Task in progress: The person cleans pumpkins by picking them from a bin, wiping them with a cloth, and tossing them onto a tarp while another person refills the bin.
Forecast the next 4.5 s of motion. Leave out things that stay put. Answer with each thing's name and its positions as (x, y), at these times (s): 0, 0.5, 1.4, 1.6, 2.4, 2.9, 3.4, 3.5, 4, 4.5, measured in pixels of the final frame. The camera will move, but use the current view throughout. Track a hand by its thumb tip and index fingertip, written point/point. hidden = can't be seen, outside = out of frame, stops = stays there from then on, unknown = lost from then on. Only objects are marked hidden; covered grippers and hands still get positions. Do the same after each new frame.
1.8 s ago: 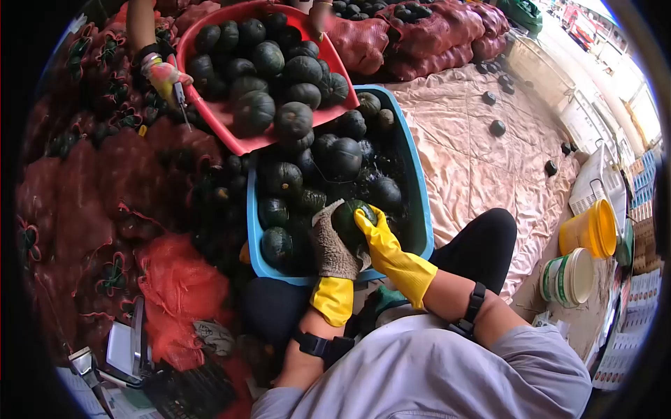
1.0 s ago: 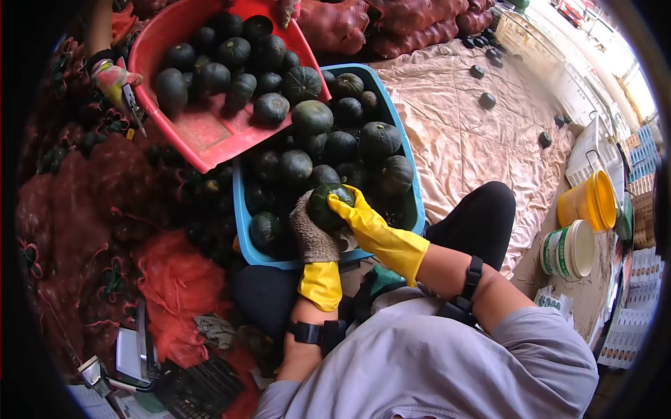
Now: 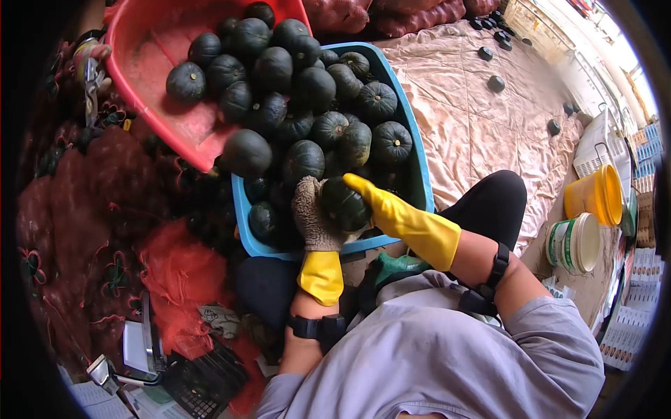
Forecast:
beige cloth: (315, 215) (333, 219) (313, 211) (345, 224) (322, 217) (322, 216) (321, 216) (318, 215) (338, 212) (337, 214)
dark green pumpkin: (345, 204) (393, 203) hidden hidden hidden hidden hidden hidden hidden hidden
dark green pumpkin: hidden hidden (338, 227) (358, 165) (344, 191) (344, 188) (348, 202) (336, 195) (584, 123) hidden
left hand: (334, 184)/(342, 182) (344, 191)/(339, 196) (356, 199)/(336, 182) (381, 188)/(370, 171) (356, 194)/(342, 173) (364, 200)/(346, 167) (352, 203)/(342, 181) (347, 182)/(344, 177) (321, 177)/(347, 186) (355, 187)/(354, 189)
right hand: (348, 178)/(334, 185) (407, 169)/(379, 176) (332, 236)/(324, 191) (338, 189)/(347, 157) (353, 175)/(350, 161) (341, 208)/(345, 168) (345, 217)/(344, 173) (329, 205)/(339, 173) (588, 120)/(580, 115) (381, 198)/(382, 165)

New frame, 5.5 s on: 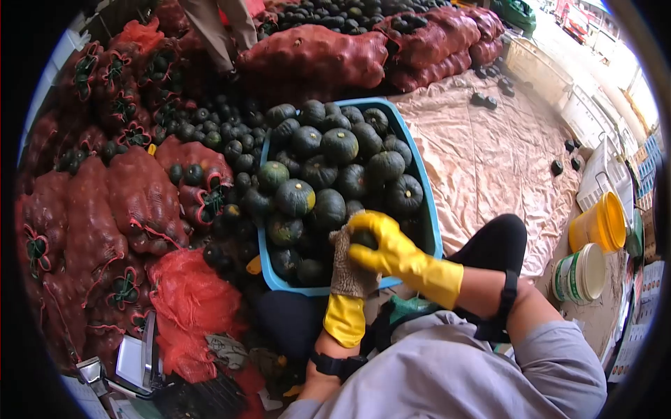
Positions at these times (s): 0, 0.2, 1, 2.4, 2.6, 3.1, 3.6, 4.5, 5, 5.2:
beige cloth: (351, 264) (356, 257) (339, 255) (336, 257) (342, 256) (343, 255) (356, 249) (345, 244) stops
green striped pumpkin: (364, 241) (365, 214) (367, 243) (362, 247) (364, 229) (384, 248) (388, 233) (428, 206) (492, 136) hidden
left hand: (370, 243)/(372, 223) (394, 247)/(387, 224) (378, 257)/(361, 218) (373, 252)/(356, 229) (378, 241)/(356, 220) (369, 241)/(361, 233) (367, 238)/(368, 226) (384, 239)/(378, 221) (384, 245)/(376, 227) (382, 251)/(377, 231)
right hand: (356, 241)/(357, 214) (353, 223)/(359, 192) (365, 257)/(360, 219) (362, 258)/(360, 219) (366, 221)/(375, 208) (396, 217)/(366, 234) (390, 236)/(381, 220) (441, 184)/(416, 192) (492, 152)/(474, 147) (397, 245)/(402, 229)

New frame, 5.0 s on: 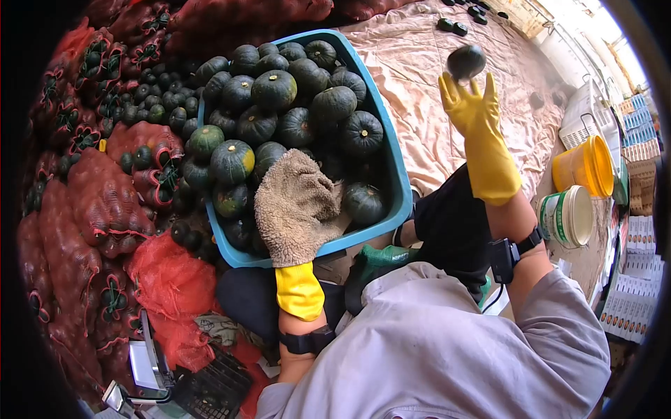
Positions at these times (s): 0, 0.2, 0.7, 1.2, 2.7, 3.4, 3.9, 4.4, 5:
beige cloth: (298, 206) (298, 206) (308, 210) (309, 183) (303, 219) (308, 218) (295, 222) (313, 213) (317, 210)
dark green pumpkin: (363, 202) (362, 202) (354, 188) (312, 232) (325, 192) (330, 194) (461, 46) hidden hidden
left hand: (338, 203)/(324, 183) (338, 209)/(329, 186) (335, 181)/(328, 157) (299, 192)/(318, 168) (342, 205)/(308, 180) (331, 192)/(321, 170) (324, 204)/(313, 201) (336, 202)/(323, 186) (325, 196)/(316, 181)
right hand: (466, 80)/(443, 74) (354, 200)/(361, 178) (341, 199)/(340, 175) (304, 237)/(297, 192) (328, 189)/(335, 169) (322, 214)/(331, 168) (395, 124)/(375, 127) (350, 189)/(353, 169) (365, 210)/(346, 174)

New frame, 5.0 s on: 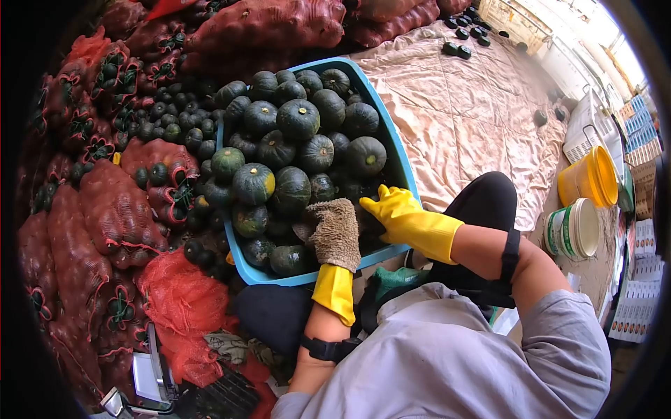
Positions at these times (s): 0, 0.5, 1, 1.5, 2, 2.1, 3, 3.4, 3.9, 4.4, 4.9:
beige cloth: (333, 233) (327, 234) (329, 239) (299, 252) (323, 263) (317, 261) (321, 241) (318, 239) (306, 239) (320, 241) (327, 237)
dark green pumpkin: (371, 217) (356, 226) (333, 193) (327, 250) (333, 205) (327, 221) (338, 210) (339, 220) (339, 229) (335, 209) (348, 214)
left hand: (341, 219)/(333, 204) (358, 217)/(352, 205) (318, 190)/(346, 176) (350, 240)/(334, 221) (364, 236)/(355, 210) (363, 233)/(344, 202) (361, 228)/(339, 200) (356, 231)/(330, 199) (354, 230)/(330, 201) (357, 226)/(329, 198) (354, 222)/(338, 192)
right hand: (380, 232)/(361, 198) (348, 235)/(349, 199) (321, 212)/(321, 173) (316, 254)/(322, 211) (321, 222)/(328, 180) (323, 223)/(325, 187) (337, 221)/(341, 184) (339, 233)/(340, 195) (343, 242)/(340, 200) (341, 205)/(346, 182) (336, 224)/(346, 189)

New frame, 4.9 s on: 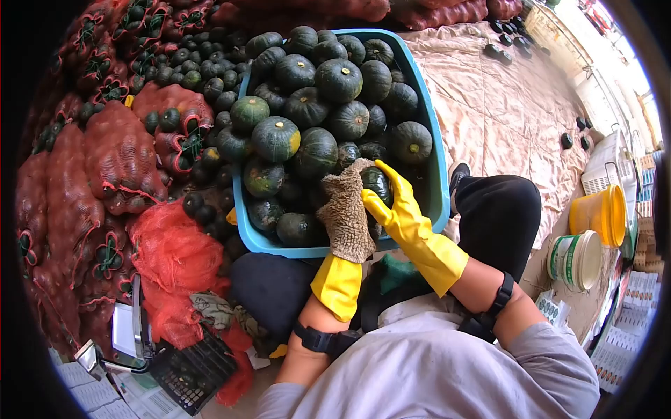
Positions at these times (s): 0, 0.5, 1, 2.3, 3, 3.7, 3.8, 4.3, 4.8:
beige cloth: (347, 212) (348, 212) (339, 209) (351, 203) (349, 212) (342, 214) (337, 213) (325, 212) (331, 212)
dark green pumpkin: (374, 191) (384, 191) (502, 83) hidden hidden hidden hidden hidden hidden
dark green ribbed pumpkin: (410, 142) (410, 142) (410, 142) (365, 200) (363, 188) (366, 189) (366, 200) (365, 212) (367, 197)
left hand: (378, 200)/(369, 165) (364, 190)/(363, 170) (354, 183)/(351, 183) (399, 190)/(396, 167) (359, 165)/(373, 157) (374, 201)/(363, 174) (378, 204)/(363, 173) (369, 215)/(351, 181) (379, 209)/(358, 175)
right hand: (360, 198)/(377, 163) (399, 171)/(376, 173) (502, 109)/(483, 96) (358, 207)/(368, 162) (361, 186)/(362, 162) (366, 192)/(373, 167) (362, 213)/(369, 169) (363, 221)/(357, 178) (366, 205)/(366, 175)

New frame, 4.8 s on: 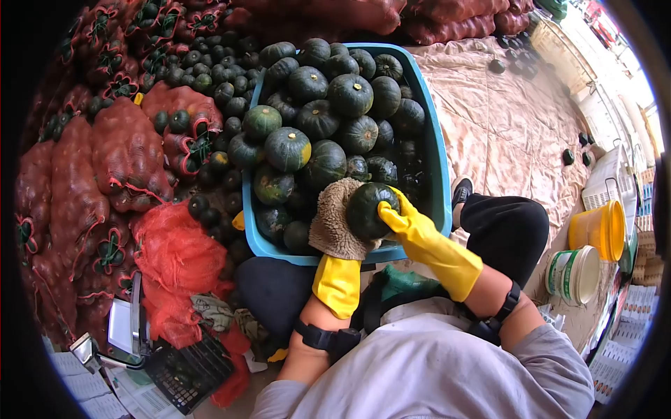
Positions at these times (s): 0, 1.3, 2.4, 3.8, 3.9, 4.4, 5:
beige cloth: (338, 222) (350, 215) (341, 221) (336, 225) (329, 223) (347, 223) (358, 222)
dark green pumpkin: hidden (394, 212) (369, 217) (369, 219) (368, 218) (376, 220) (388, 202)
left hand: (384, 221)/(366, 188) (384, 202)/(382, 190) (371, 196)/(382, 187) (378, 221)/(363, 193) (379, 222)/(362, 194) (384, 208)/(377, 188) (384, 224)/(370, 178)
right hand: (372, 217)/(373, 188) (386, 228)/(391, 194) (367, 213)/(370, 179) (365, 237)/(371, 185) (367, 230)/(373, 184) (369, 222)/(378, 188) (390, 196)/(389, 178)

